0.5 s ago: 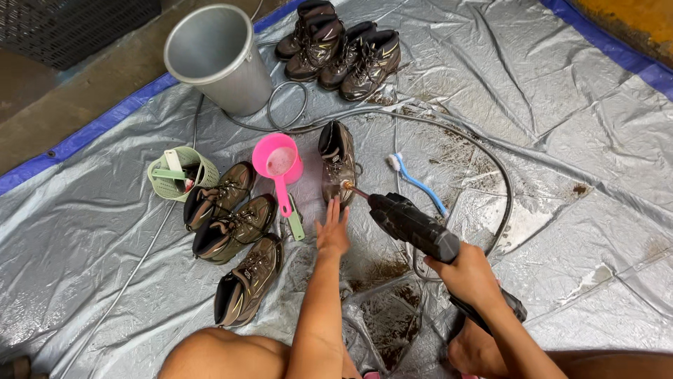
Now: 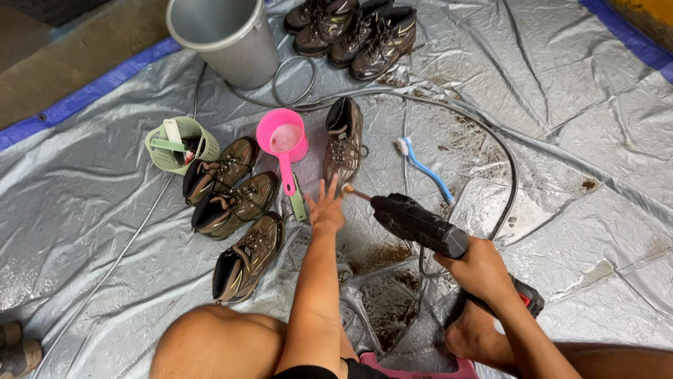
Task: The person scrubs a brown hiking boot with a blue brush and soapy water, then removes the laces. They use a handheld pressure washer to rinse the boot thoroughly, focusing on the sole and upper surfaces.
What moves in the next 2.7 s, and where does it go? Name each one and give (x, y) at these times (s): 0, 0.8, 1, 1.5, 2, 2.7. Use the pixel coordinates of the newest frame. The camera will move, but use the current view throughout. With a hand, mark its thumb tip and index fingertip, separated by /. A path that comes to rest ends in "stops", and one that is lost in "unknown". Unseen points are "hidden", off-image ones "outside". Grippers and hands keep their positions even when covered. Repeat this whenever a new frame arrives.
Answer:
black handheld pressure washer: (421, 226) (417, 183) (429, 187) (434, 186) (438, 181) (443, 188)
brown hiking boot: (343, 142) (343, 142) (351, 134) (337, 143) (333, 144) (323, 121)
left hand: (336, 216)/(344, 191) (359, 137)/(346, 121) (345, 138)/(347, 130) (321, 132)/(320, 124) (315, 127)/(318, 122) (306, 123)/(302, 118)
right hand: (436, 261)/(449, 259) (430, 223)/(444, 197) (435, 220)/(449, 227) (439, 223)/(446, 213) (444, 219)/(455, 224) (449, 226)/(463, 237)

